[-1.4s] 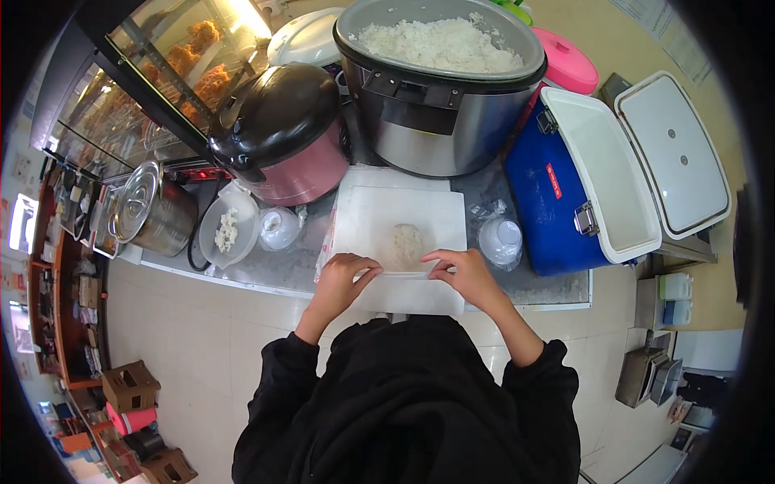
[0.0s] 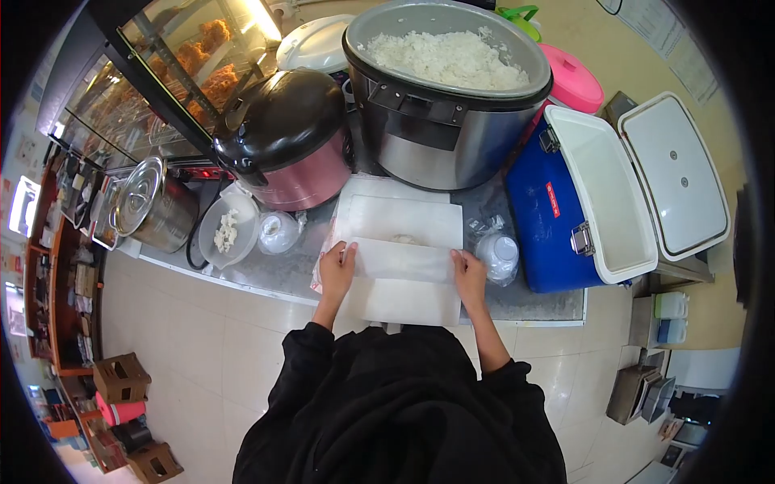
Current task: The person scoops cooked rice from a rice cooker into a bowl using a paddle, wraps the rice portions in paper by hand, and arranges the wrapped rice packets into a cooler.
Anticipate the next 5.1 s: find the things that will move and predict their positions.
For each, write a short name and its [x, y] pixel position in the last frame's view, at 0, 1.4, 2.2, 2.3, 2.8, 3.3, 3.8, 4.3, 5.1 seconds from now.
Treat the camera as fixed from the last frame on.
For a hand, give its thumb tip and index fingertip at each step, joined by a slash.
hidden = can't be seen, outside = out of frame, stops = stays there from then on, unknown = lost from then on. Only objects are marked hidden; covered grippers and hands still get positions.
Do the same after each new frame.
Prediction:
left hand: [353, 245]/[349, 257] [381, 202]/[380, 196] [411, 295]/[404, 260] [412, 292]/[402, 257] [357, 234]/[351, 220] [385, 271]/[394, 251] [372, 259]/[376, 255] [386, 240]/[387, 240] [385, 248]/[383, 241]
right hand: [456, 254]/[457, 254] [407, 264]/[406, 236] [410, 230]/[412, 229] [412, 242]/[406, 235] [412, 275]/[405, 250] [406, 285]/[409, 261] [430, 272]/[429, 268] [431, 250]/[434, 241] [432, 251]/[431, 241]

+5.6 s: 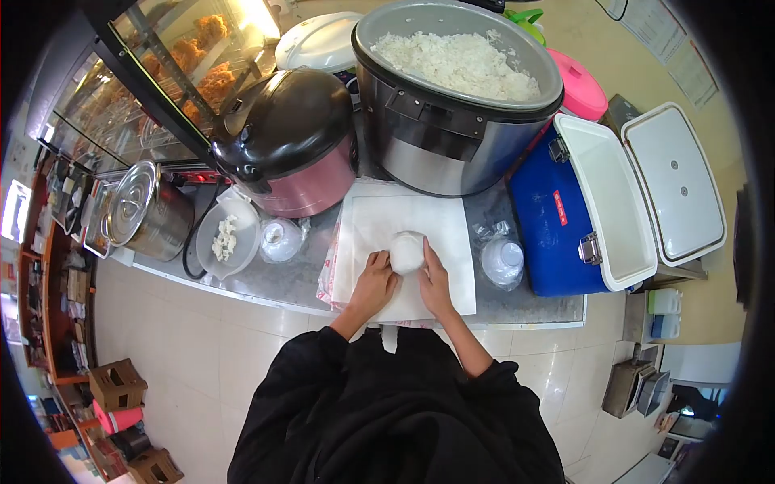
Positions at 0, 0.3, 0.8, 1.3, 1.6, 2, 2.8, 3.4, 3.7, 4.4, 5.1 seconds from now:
white paper rice wrapper: [407, 250] [404, 246] [412, 272] [557, 271] [478, 216] [489, 244] [504, 242] stops
plastic-covered small bowl: [503, 260] [503, 260] [503, 260] [503, 260] [503, 260] [513, 285] [481, 284] hidden hidden [333, 139] [303, 91]
white rice paddle: hidden hidden hidden [415, 83] [415, 83] [415, 83] [415, 83] [417, 86] [428, 38] [447, 89] [464, 83]
left hand: [393, 277]/[393, 269] [394, 280]/[394, 273] [409, 278]/[416, 262] [569, 289]/[561, 236] [496, 213]/[473, 198] [503, 237]/[485, 217] [484, 297]/[489, 263] unknown
right hand: [418, 269]/[425, 239] [391, 249]/[422, 236] [404, 287]/[432, 251] [559, 305]/[582, 238] [508, 280]/[532, 239] [502, 302]/[516, 275] [582, 223]/[579, 213] [434, 91]/[443, 89] [453, 48]/[450, 42] [460, 92]/[459, 94] [469, 80]/[471, 90]

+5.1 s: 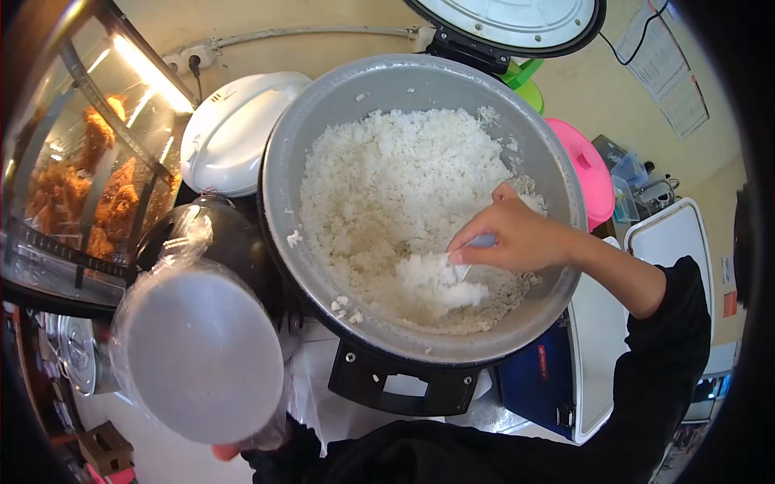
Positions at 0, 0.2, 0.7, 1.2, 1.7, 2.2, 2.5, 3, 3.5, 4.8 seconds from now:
plastic-covered small bowl: [202, 353] [201, 300] [186, 315] [160, 337] [164, 338] [172, 334] [176, 331] [254, 310] [197, 326] [180, 316]
white rice paddle: [451, 271] [444, 202] [417, 141] [382, 209] [378, 224] [375, 241] [385, 252] [250, 246] [422, 179] [379, 252]
left hand: [188, 402]/[191, 329] [188, 405]/[189, 310] [121, 401]/[132, 276] [157, 431]/[128, 312] [146, 423]/[132, 312] unknown
right hand: [459, 261]/[458, 261] [479, 181]/[472, 180] [467, 130]/[467, 124] [402, 211]/[402, 210] [401, 228]/[400, 225] [397, 243]/[398, 244] [408, 245]/[405, 243] [439, 212]/[384, 179] [462, 167]/[453, 160] [407, 243]/[398, 240]

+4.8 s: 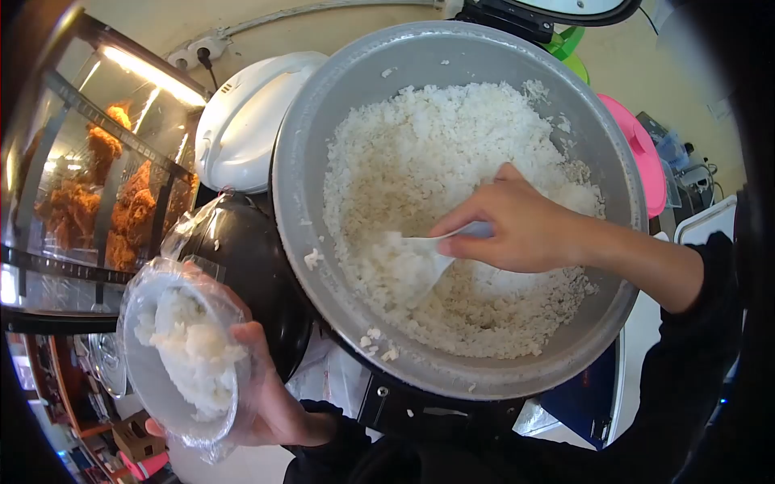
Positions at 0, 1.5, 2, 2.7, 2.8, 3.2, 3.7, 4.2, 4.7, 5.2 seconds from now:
plastic-covered small bowl: [188, 355] [205, 375] [207, 365] [207, 372] [186, 452] outside hidden outside outside outside
white rice paddle: [418, 260] [432, 249] [441, 276] [464, 186] [427, 157] [355, 342] [411, 477] outside outside [477, 361]
left hand: [151, 425]/[159, 293] [182, 454]/[176, 312] [185, 445]/[180, 305] [186, 461]/[171, 329] outside/[206, 308] outside/[252, 366] outside outside outside/[316, 462] outside/[379, 474]
right hand: [451, 249]/[440, 242] [464, 232]/[459, 229] [466, 263]/[462, 265] [529, 188]/[499, 180] [557, 240]/[492, 161] [532, 480]/outside outside unknown

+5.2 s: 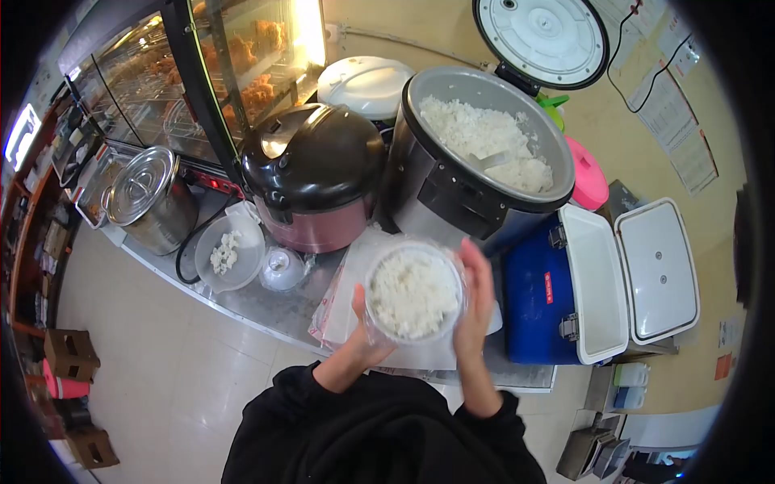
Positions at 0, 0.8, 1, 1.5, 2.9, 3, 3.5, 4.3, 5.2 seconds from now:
white paper rice wrapper: [412, 351] [412, 351] [412, 351] [412, 351] [414, 301] [416, 300] [415, 301] [416, 307] [416, 309]
plastic-covered small bowl: [413, 293] [401, 315] [396, 311] [493, 280] stops
left hand: [351, 280]/[414, 262] [383, 348]/[368, 298] [381, 349]/[366, 296] [365, 375]/[379, 346] [383, 344]/[385, 340] [385, 342]/[385, 338] [396, 343]/[392, 340] [400, 345]/[399, 341] [371, 326]/[367, 319]
right hand: [468, 271]/[465, 245] [385, 320]/[396, 298] [388, 322]/[397, 298] [489, 274]/[506, 264] [421, 353]/[416, 336] [423, 351]/[417, 334] [422, 351]/[420, 331] [422, 352]/[423, 334] [441, 341]/[441, 336]

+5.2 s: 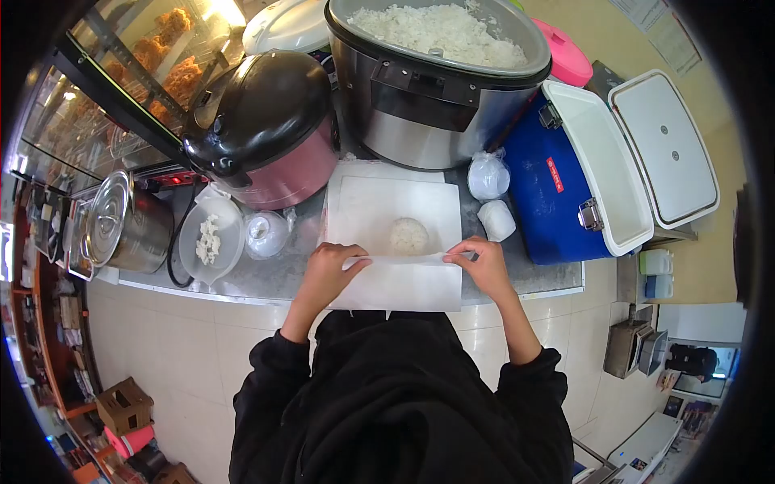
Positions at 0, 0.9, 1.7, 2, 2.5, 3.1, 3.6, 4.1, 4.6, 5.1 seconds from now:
white paper rice wrapper: [400, 230] [400, 223] [398, 220] [396, 212] [395, 223] [406, 234] [407, 240] [410, 234] [407, 233] [412, 241]
left hand: [368, 263]/[362, 258] [380, 285]/[379, 270] [362, 184]/[355, 178] [365, 192]/[366, 188] [413, 272]/[410, 240] [408, 270]/[418, 245] [378, 255]/[382, 248] [387, 237]/[384, 237] [381, 240]/[382, 206] [385, 255]/[388, 240]
right hand: [450, 260]/[450, 254] [410, 267]/[409, 236] [405, 258]/[405, 228] [410, 196]/[414, 163] [413, 211]/[410, 204] [411, 260]/[410, 232] [439, 255]/[436, 248] [433, 229]/[435, 226] [431, 226]/[424, 209] [436, 248]/[431, 232]

